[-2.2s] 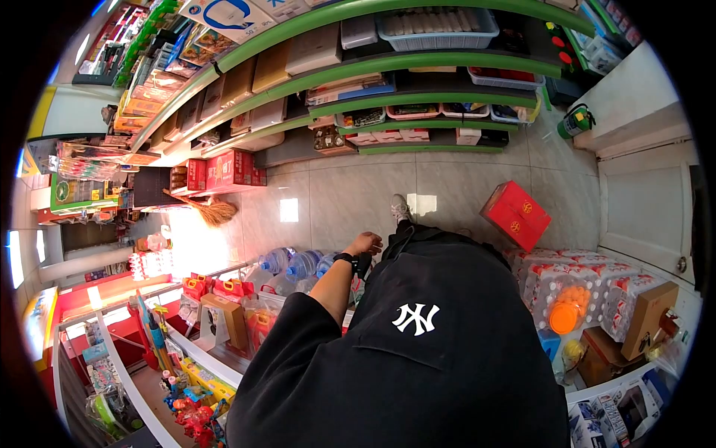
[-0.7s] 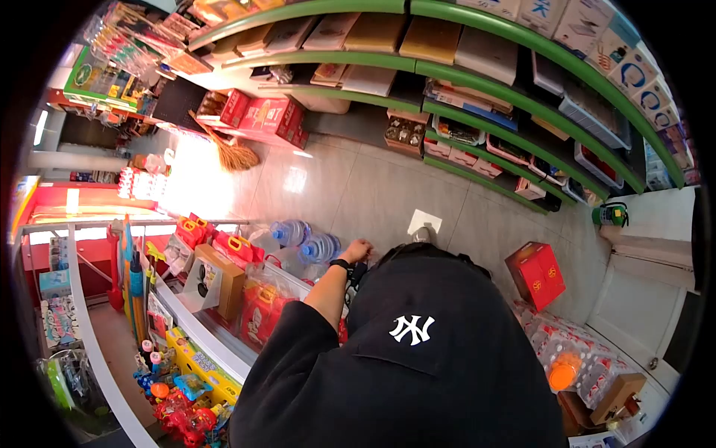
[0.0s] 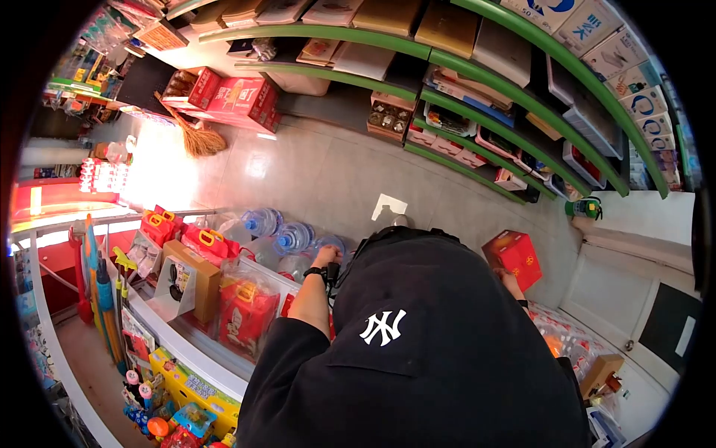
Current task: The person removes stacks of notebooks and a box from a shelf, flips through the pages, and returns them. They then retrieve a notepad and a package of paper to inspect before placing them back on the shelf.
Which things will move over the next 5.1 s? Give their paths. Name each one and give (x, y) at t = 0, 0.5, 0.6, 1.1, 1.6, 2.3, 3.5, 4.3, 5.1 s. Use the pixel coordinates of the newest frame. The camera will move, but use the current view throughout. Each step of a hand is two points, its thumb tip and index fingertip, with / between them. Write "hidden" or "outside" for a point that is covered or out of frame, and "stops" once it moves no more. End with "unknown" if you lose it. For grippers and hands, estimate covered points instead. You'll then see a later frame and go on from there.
left hand: (339, 247)/(341, 249) (344, 244)/(345, 245) (342, 240)/(344, 242) (348, 231)/(349, 235) (350, 237)/(351, 240) (364, 228)/(364, 233) (407, 257)/(410, 255) (483, 256)/(480, 254) (496, 247)/(495, 246)
right hand: (497, 269)/(493, 271) (496, 277)/(490, 279) (493, 281)/(488, 282) (484, 291)/(480, 292) (491, 278)/(485, 281) (485, 286)/(480, 284) (517, 326)/(511, 321) (561, 303)/(555, 299) (637, 293)/(635, 287)

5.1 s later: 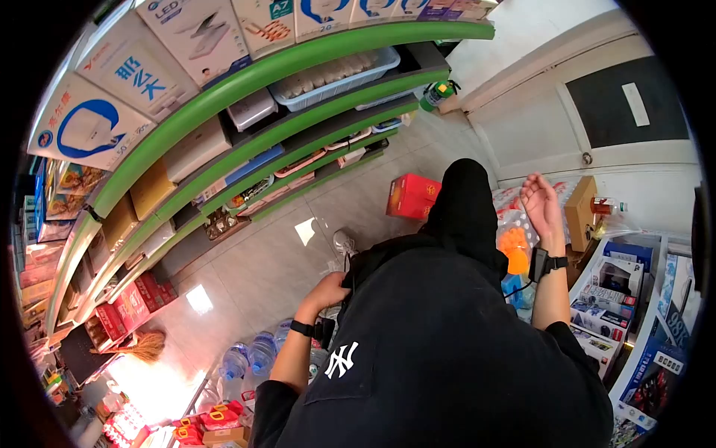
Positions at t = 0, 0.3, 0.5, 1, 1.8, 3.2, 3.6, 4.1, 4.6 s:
left hand: (350, 290)/(352, 286) (359, 287)/(361, 281) (372, 274)/(374, 269) (454, 212)/(448, 212) (478, 263)/(467, 263) (483, 267)/(474, 267) (498, 249)/(490, 250) (442, 277)/(435, 274) (390, 319)/(387, 313)
right hand: (541, 180)/(534, 176) (560, 171)/(553, 170) (552, 153)/(547, 152) (544, 103)/(541, 103) (532, 118)/(529, 120) (449, 116)/(448, 122) (462, 147)/(455, 151) (463, 160)/(456, 164) (484, 233)/(474, 226)

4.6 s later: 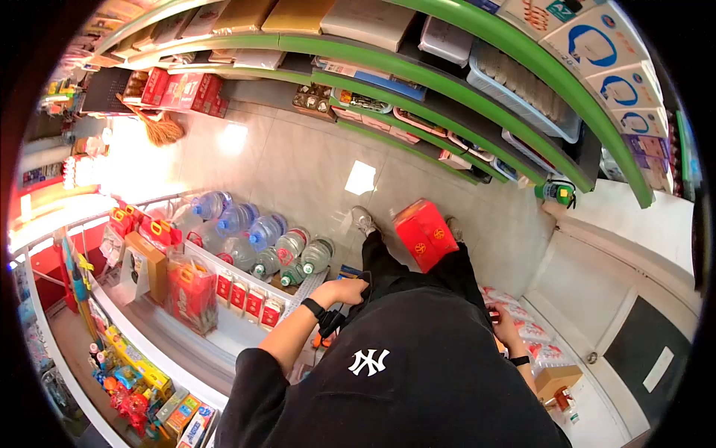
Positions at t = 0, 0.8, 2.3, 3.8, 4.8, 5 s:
left hand: (359, 301)/(361, 295) (409, 288)/(407, 284) (424, 229)/(423, 232) (443, 174)/(444, 173) (443, 168)/(448, 162) (461, 130)/(467, 119)
right hand: (487, 321)/(486, 308) (522, 298)/(519, 292) (507, 211)/(498, 208) (451, 183)/(447, 181) (484, 177)/(482, 169) (501, 168)/(502, 161)

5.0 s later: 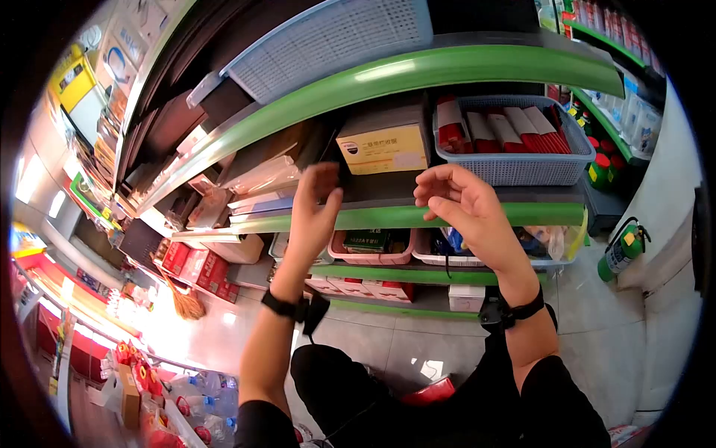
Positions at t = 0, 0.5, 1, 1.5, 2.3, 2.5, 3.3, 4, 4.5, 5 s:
small yellow box: (383, 141) (398, 141) (386, 143) (386, 143) (372, 144) stops
yellow and white lined notepad: (266, 155) (266, 155) (266, 155) (266, 155) (266, 155) (260, 156) (286, 185) (342, 253) (350, 229) (357, 219)
left hand: (340, 193)/(336, 170) (395, 152)/(388, 108) (356, 156)/(352, 121) (355, 170)/(348, 131) (303, 148)/(284, 126) (297, 148)/(278, 131) (220, 226)/(224, 217) (255, 252)/(259, 253) (260, 247)/(286, 229) (306, 268)/(314, 253)
right hand: (431, 201)/(421, 184) (438, 200)/(429, 187) (444, 200)/(436, 191) (435, 211)/(428, 207) (442, 212)/(436, 210) (443, 213)/(438, 211) (397, 213)/(369, 239) (363, 271)/(358, 259) (369, 255)/(361, 242) (374, 256)/(368, 236)

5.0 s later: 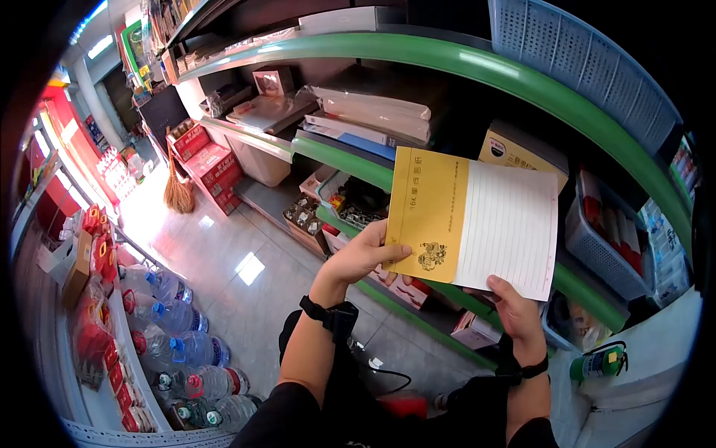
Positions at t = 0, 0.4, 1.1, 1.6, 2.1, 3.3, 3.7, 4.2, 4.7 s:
yellow and white lined notepad: (472, 222) (450, 220) (409, 156) (351, 107) (366, 85) (379, 87) stops
left hand: (410, 250)/(418, 233) (393, 245)/(407, 229) (300, 182)/(345, 176) (303, 185)/(337, 186) (307, 186)/(337, 187) outside outside outside (339, 332)/(345, 330)
right hand: (493, 278)/(488, 252) (528, 278)/(513, 250) (480, 201)/(467, 192) (422, 122)/(409, 129) (418, 85)/(409, 87) outside outside outside outside

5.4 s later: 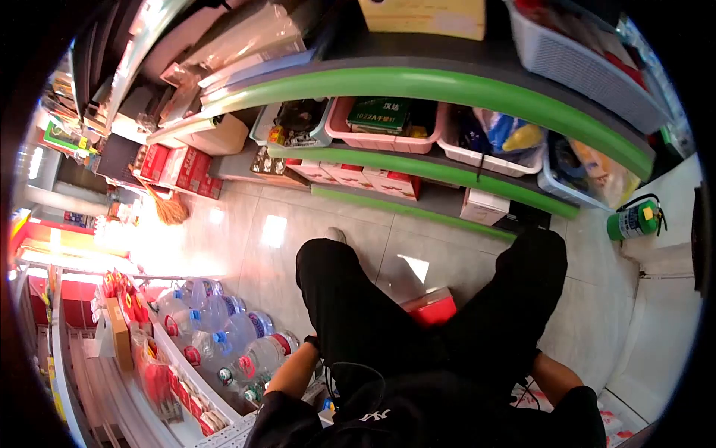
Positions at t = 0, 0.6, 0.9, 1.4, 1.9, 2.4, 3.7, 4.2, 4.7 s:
red cardboard carton: (431, 308) (387, 300) (350, 301) stops
left hand: (336, 324)/(339, 322) (288, 328)/(291, 329) (272, 317)/(275, 318) (266, 269)/(269, 270) (214, 224)/(220, 216) (247, 227)/(249, 217) stops
right hand: (496, 348)/(498, 345) (451, 337)/(454, 337) (425, 333)/(430, 332) (456, 352)/(457, 348) unknown

